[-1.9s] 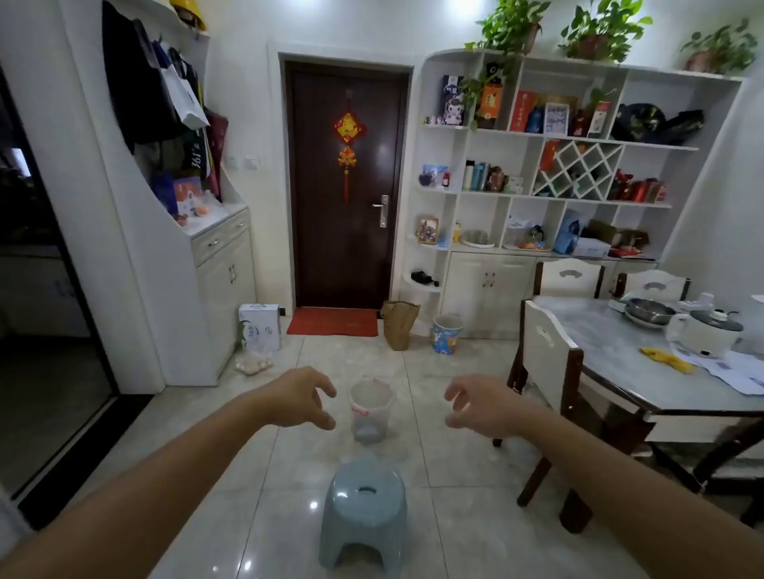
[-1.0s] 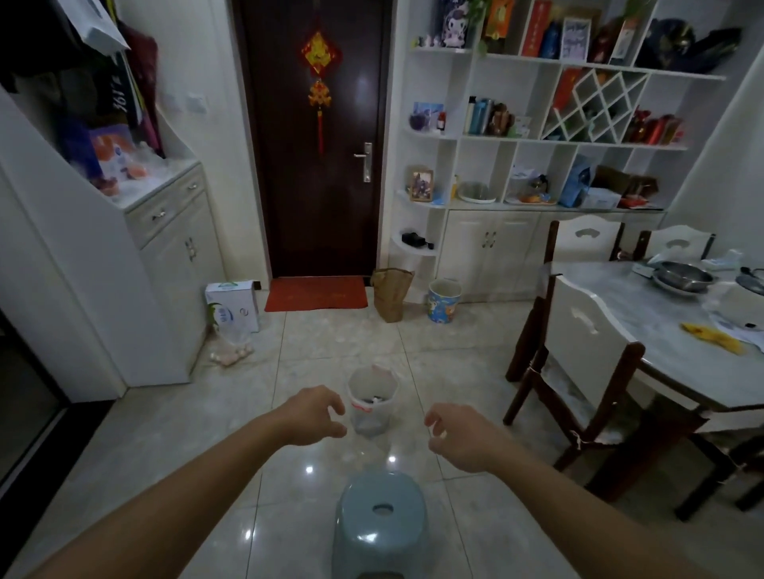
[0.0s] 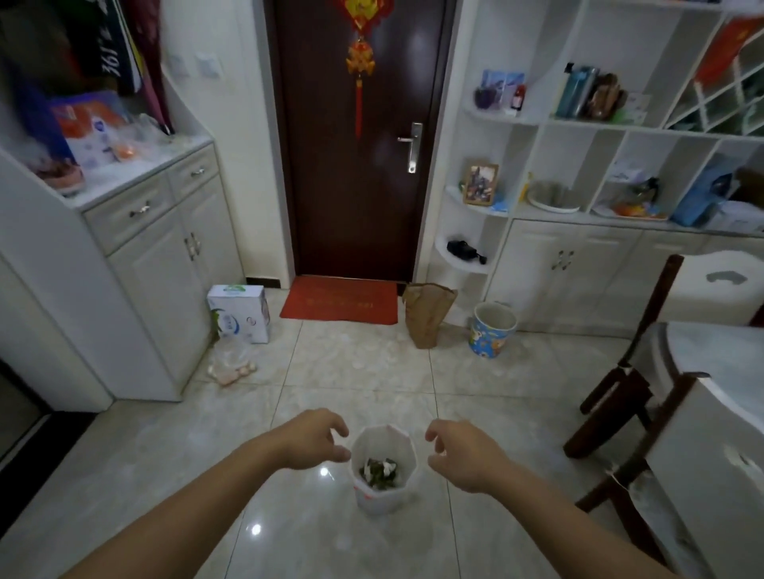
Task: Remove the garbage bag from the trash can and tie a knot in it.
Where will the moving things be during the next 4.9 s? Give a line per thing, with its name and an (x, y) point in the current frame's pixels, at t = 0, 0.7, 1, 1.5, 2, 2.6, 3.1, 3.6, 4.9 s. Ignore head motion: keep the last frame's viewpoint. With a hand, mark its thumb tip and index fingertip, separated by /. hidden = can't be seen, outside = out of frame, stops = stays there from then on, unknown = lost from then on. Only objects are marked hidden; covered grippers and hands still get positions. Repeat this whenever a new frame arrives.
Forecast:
left hand: (352, 453)/(346, 431) (363, 355)/(361, 350) (380, 362)/(374, 360) (364, 408)/(360, 407) (364, 443)/(357, 442) (351, 449)/(346, 449) (351, 468)/(350, 465) (348, 476)/(354, 475) (341, 484)/(345, 479)
right hand: (427, 451)/(425, 433) (397, 357)/(399, 351) (414, 365)/(410, 362) (399, 410)/(394, 404) (392, 444)/(390, 442) (390, 455)/(390, 450) (387, 462)/(385, 458) (372, 488)/(372, 481) (378, 489)/(375, 483)

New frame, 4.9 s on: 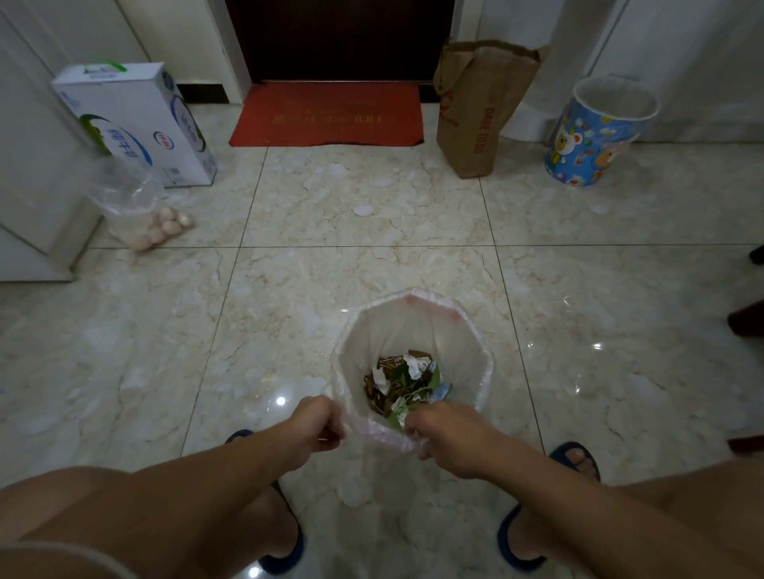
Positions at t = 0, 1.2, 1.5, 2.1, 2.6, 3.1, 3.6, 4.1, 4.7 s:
left hand: (331, 432)/(338, 424) (374, 429)/(371, 429) (348, 409)/(354, 415) (356, 427)/(356, 441) (353, 391)/(365, 392) (371, 396)/(378, 398) (352, 396)/(361, 400) (348, 402)/(359, 406) (338, 403)/(341, 402)
right hand: (419, 443)/(410, 428) (404, 447)/(409, 430) (435, 428)/(430, 418) (411, 440)/(415, 438) (398, 423)/(410, 413) (396, 453)/(398, 457) (436, 491)/(435, 479) (466, 391)/(502, 410) (480, 336)/(481, 359)

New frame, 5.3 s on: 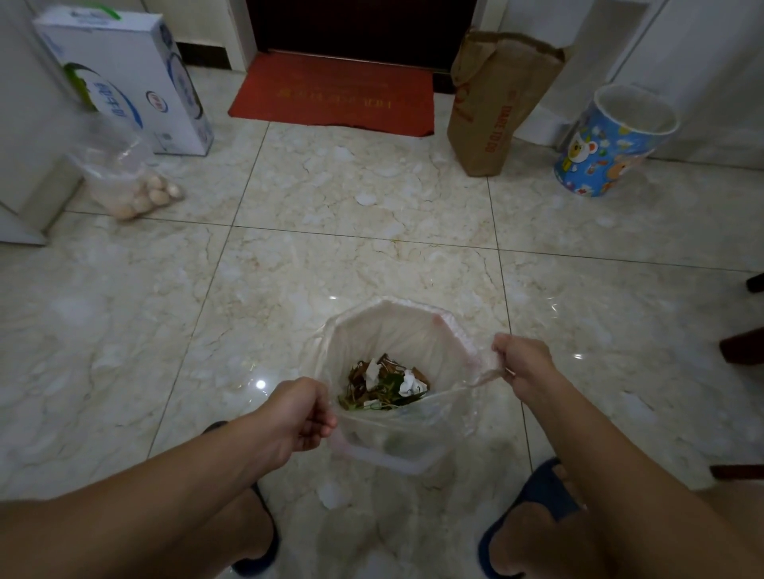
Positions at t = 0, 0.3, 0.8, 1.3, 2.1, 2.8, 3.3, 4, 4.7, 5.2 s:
translucent garbage bag with scraps: (395, 383) (398, 382) (400, 381) (395, 382) (397, 369) (397, 367) (399, 373) (406, 389) (418, 408) (419, 412)
left hand: (324, 408)/(329, 409) (341, 388)/(336, 396) (324, 371)/(323, 379) (324, 352)/(312, 361) (340, 292)/(338, 297) (362, 267)/(365, 275) (337, 246)/(337, 252) (360, 286)/(378, 297) (447, 351)/(454, 298) (466, 371)/(445, 297)
right hand: (492, 350)/(490, 346) (490, 325)/(486, 322) (473, 338)/(473, 342) (461, 333)/(457, 321) (460, 321)/(469, 327) (470, 289)/(471, 288) (498, 371)/(511, 367) (499, 269)/(468, 273) (423, 348)/(415, 348) (435, 356)/(440, 364)

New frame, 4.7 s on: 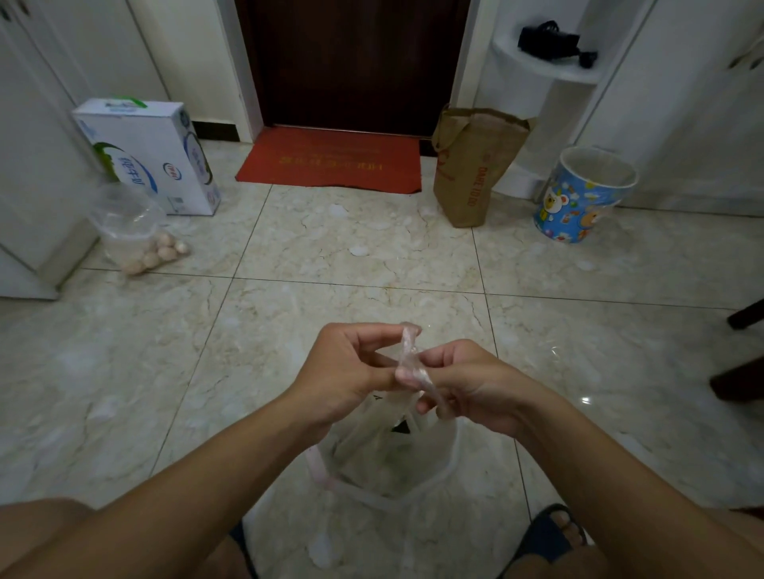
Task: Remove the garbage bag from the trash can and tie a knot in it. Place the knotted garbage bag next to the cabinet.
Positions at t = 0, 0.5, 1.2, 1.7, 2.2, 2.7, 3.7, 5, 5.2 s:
translucent garbage bag with scraps: (388, 436) (391, 441) (385, 423) (385, 419) (395, 415) (384, 416) (384, 428) hidden hidden
left hand: (414, 382)/(419, 334) (432, 400)/(414, 334) (303, 375)/(310, 378) (297, 360)/(296, 366) (304, 359)/(295, 368) (279, 365)/(279, 363) (387, 270)/(413, 260) unknown
right hand: (390, 379)/(386, 381) (405, 388)/(411, 396) (517, 350)/(517, 369) (515, 342)/(518, 343) (503, 331)/(516, 343) (512, 348)/(515, 353) (402, 254)/(391, 242) unknown

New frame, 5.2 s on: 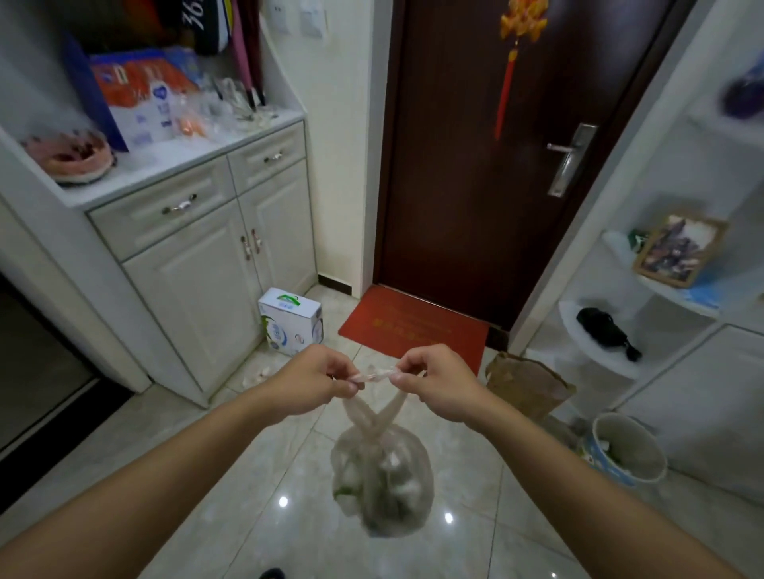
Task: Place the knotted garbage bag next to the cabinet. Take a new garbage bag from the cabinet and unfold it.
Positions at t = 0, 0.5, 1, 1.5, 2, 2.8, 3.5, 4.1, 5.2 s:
translucent garbage bag with scraps: (381, 475) (313, 313) (357, 227) (344, 203) (313, 195) (312, 239) (303, 180) hidden hidden
left hand: (355, 390)/(361, 390) (321, 256)/(326, 254) (331, 201)/(337, 193) (320, 181)/(328, 173) (295, 186)/(306, 180) (298, 231)/(298, 238) (279, 174)/(276, 182) (244, 167)/(243, 173) outside
right hand: (389, 372)/(391, 379) (347, 253)/(347, 256) (355, 192)/(356, 193) (341, 173)/(342, 174) (323, 185)/(321, 181) (318, 232)/(318, 234) (287, 168)/(291, 175) (248, 150)/(246, 157) outside

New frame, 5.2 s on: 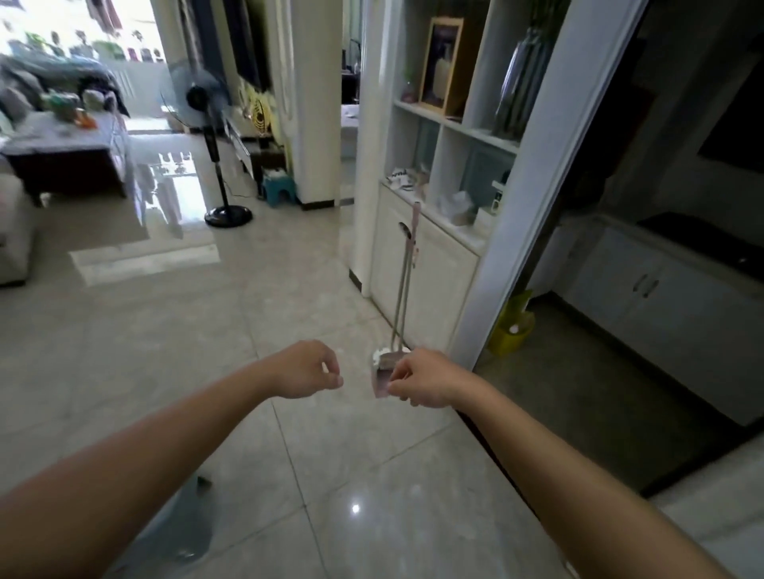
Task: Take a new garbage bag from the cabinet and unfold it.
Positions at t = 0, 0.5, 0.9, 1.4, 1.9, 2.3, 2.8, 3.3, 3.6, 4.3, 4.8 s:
empty clear plastic bag: (420, 183) (420, 183) (420, 183) (420, 183) (420, 183) (427, 178) (416, 167) (389, 172) (352, 193) (251, 252) (225, 332)
left hand: (345, 377)/(336, 378) (334, 253)/(329, 258) (316, 202)/(315, 207) (343, 173)/(343, 177) (395, 158)/(402, 152) (420, 166)/(424, 169) (416, 159)/(410, 153) (386, 149)/(384, 151) (363, 157)/(360, 159) (258, 201)/(256, 203) (253, 285)/(251, 283)
right hand: (386, 386)/(393, 396) (355, 250)/(361, 259) (329, 202)/(338, 210) (359, 170)/(362, 175) (397, 159)/(398, 164) (408, 162)/(408, 167) (404, 162)/(424, 162) (380, 166)/(372, 164) (335, 190)/(329, 188) (204, 236)/(205, 258) (170, 319)/(170, 315)

